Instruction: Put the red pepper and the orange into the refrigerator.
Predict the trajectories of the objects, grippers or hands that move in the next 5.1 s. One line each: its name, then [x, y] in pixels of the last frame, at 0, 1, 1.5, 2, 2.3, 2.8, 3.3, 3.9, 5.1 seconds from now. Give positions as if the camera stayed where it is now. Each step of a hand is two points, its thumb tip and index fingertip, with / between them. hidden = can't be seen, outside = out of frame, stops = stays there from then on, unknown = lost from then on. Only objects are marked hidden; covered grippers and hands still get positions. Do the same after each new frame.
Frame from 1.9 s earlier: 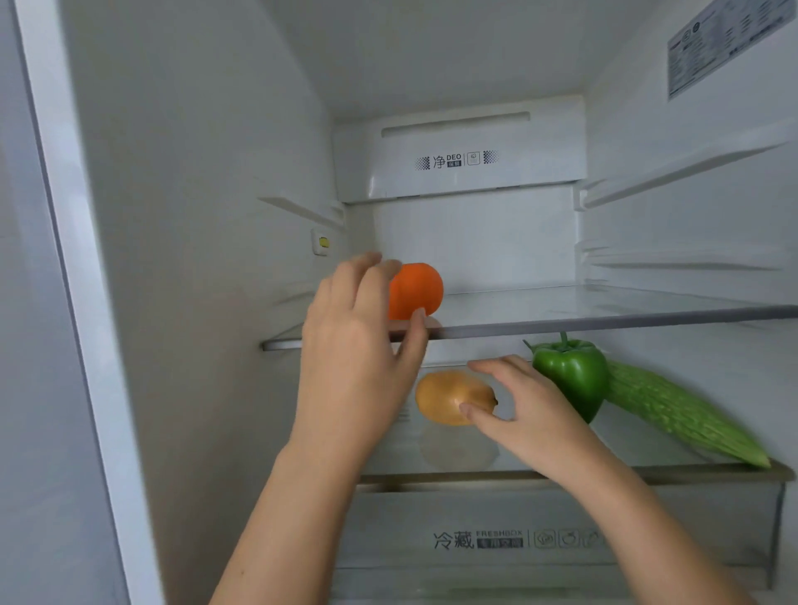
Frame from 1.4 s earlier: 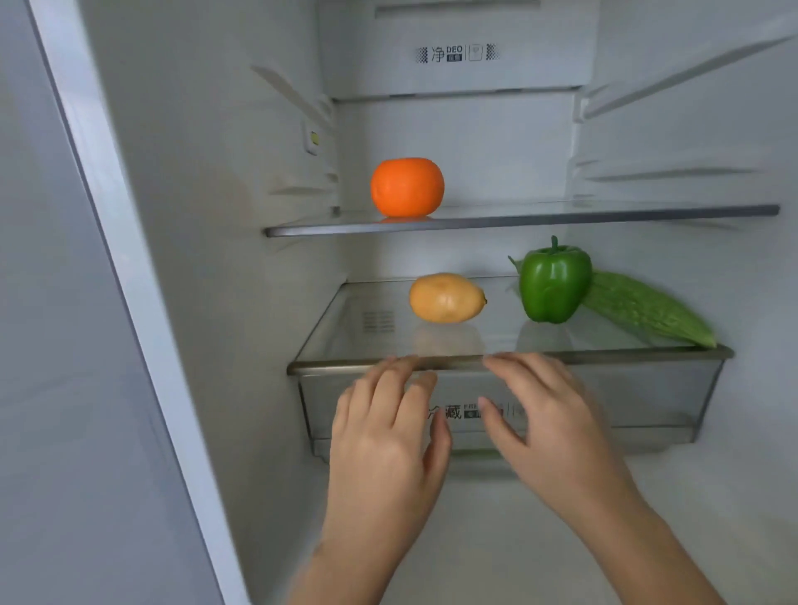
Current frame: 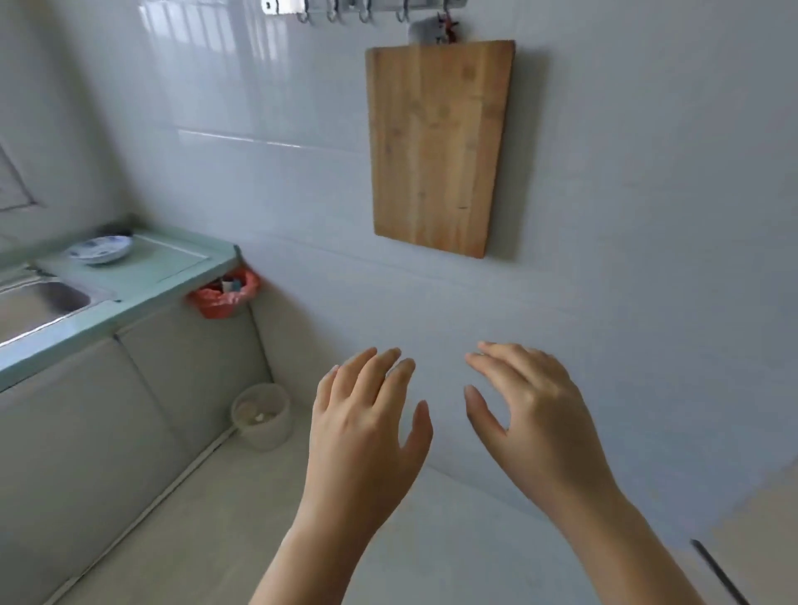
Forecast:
left hand: [418, 400]/[405, 367] outside outside outside outside outside outside outside unknown
right hand: [474, 381]/[473, 359] outside outside outside outside outside outside outside unknown

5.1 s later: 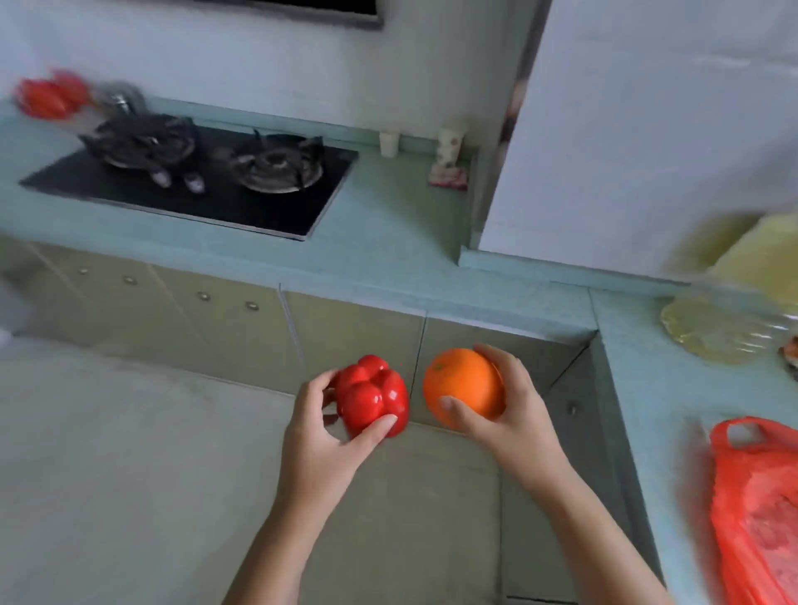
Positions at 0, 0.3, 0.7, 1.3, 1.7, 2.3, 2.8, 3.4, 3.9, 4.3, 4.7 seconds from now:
red bell pepper: [372, 397] [119, 477] outside outside hidden hidden hidden hidden hidden hidden hidden
round orange: [463, 388] [184, 446] outside outside hidden hidden hidden hidden hidden hidden hidden
left hand: [400, 430]/[355, 372] [145, 500]/[58, 457] outside unknown
right hand: [446, 407]/[469, 344] [153, 484]/[198, 383] outside outside unknown

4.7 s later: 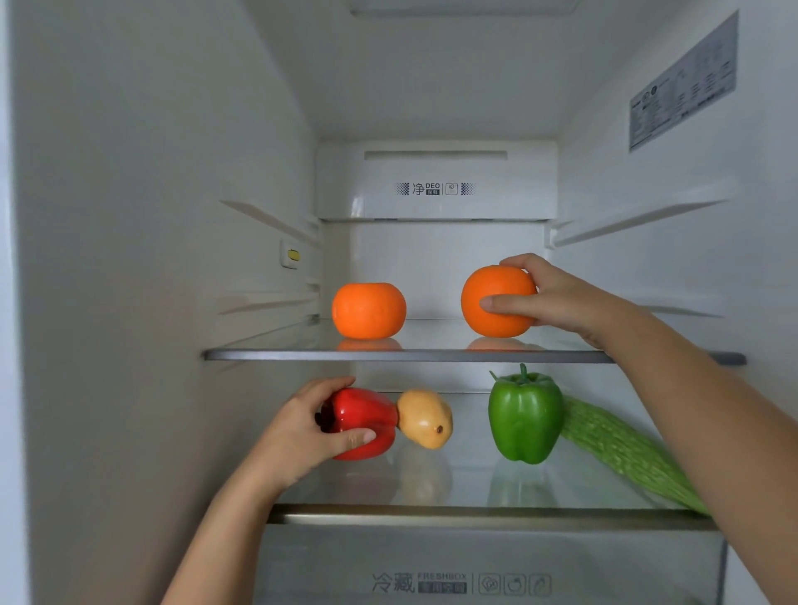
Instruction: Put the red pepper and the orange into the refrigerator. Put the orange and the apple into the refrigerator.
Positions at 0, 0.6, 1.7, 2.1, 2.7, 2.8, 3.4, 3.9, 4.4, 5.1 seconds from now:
red bell pepper: [362, 423] [358, 424] [337, 453] [337, 453] hidden hidden hidden hidden hidden hidden
round orange: [499, 301] [498, 302] [507, 377] hidden hidden hidden hidden hidden hidden hidden
left hand: [373, 431]/[359, 370] [361, 427]/[342, 361] unknown
right hand: [480, 298]/[495, 259] [478, 296]/[501, 249] outside unknown

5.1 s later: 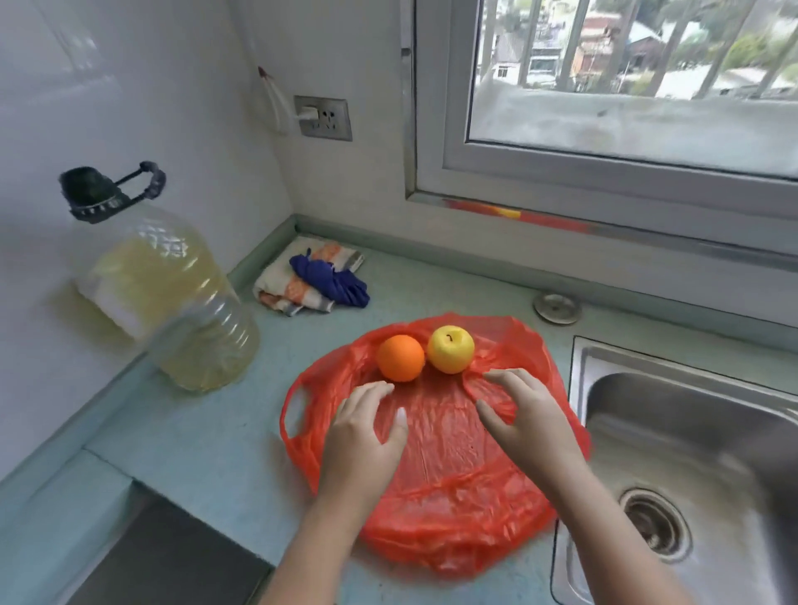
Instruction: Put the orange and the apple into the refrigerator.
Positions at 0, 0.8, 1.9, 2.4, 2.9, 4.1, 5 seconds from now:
round orange: [400, 358] [404, 356] [312, 397] outside hidden hidden hidden
yellow apple: [450, 349] [449, 345] [389, 353] outside hidden hidden hidden
left hand: [403, 406]/[396, 389] [417, 358]/[391, 323] [346, 400]/[287, 367] outside unknown
right hand: [477, 404]/[482, 377] [442, 359]/[461, 321] [374, 378]/[396, 320] outside/[140, 558] unknown

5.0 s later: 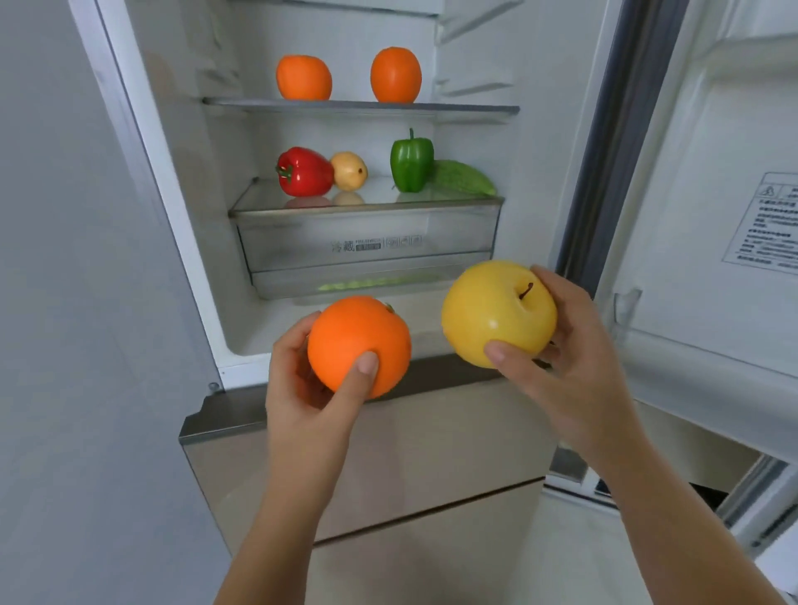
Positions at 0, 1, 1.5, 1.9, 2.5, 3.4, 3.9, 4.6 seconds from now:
round orange: [359, 347] [288, 76] [264, 59] [276, 71] [289, 82] [324, 82] [347, 77] [347, 77]
yellow apple: [499, 314] [425, 76] [436, 57] [432, 77] [420, 89] [421, 85] stops
left hand: [381, 367]/[329, 315] [327, 57]/[272, 4] [293, 42]/outside [301, 45]/[256, 16] [307, 48]/[273, 36] [338, 78]/[285, 35] [367, 84]/[312, 8] [377, 91]/[332, 15]
right hand: [492, 356]/[526, 267] [411, 70]/[446, 27] [427, 40]/[446, 13] [425, 58]/[436, 41] [414, 69]/[425, 43] [411, 78]/[431, 22] [409, 77]/[435, 22] [404, 85]/[429, 36]

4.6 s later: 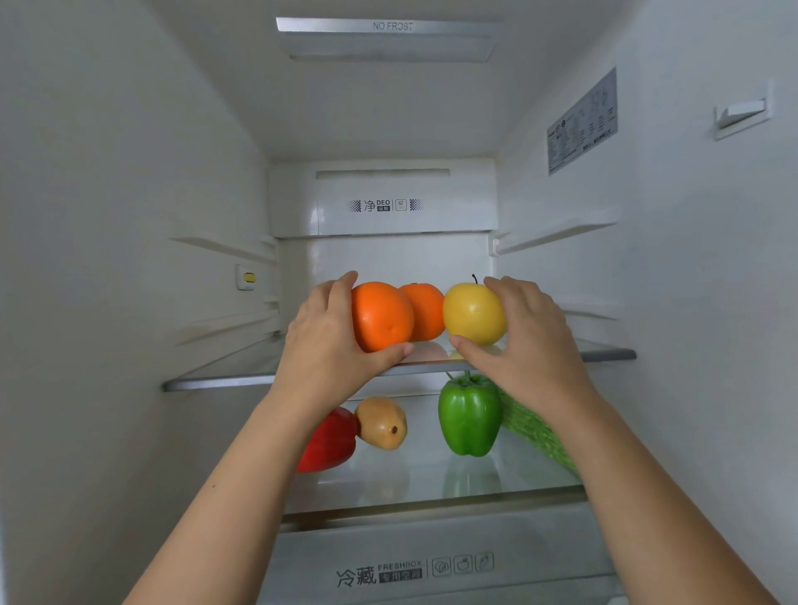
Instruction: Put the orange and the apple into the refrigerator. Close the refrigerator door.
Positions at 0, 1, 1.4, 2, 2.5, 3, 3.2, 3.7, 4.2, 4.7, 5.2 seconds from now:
round orange: [380, 317] [336, 320] [314, 320] stops
left hand: [412, 347]/[356, 265] [386, 358]/[313, 285] [351, 424]/[321, 370] outside unknown
right hand: [451, 335]/[483, 274] [413, 371]/[420, 331] [389, 418]/[392, 380] outside unknown

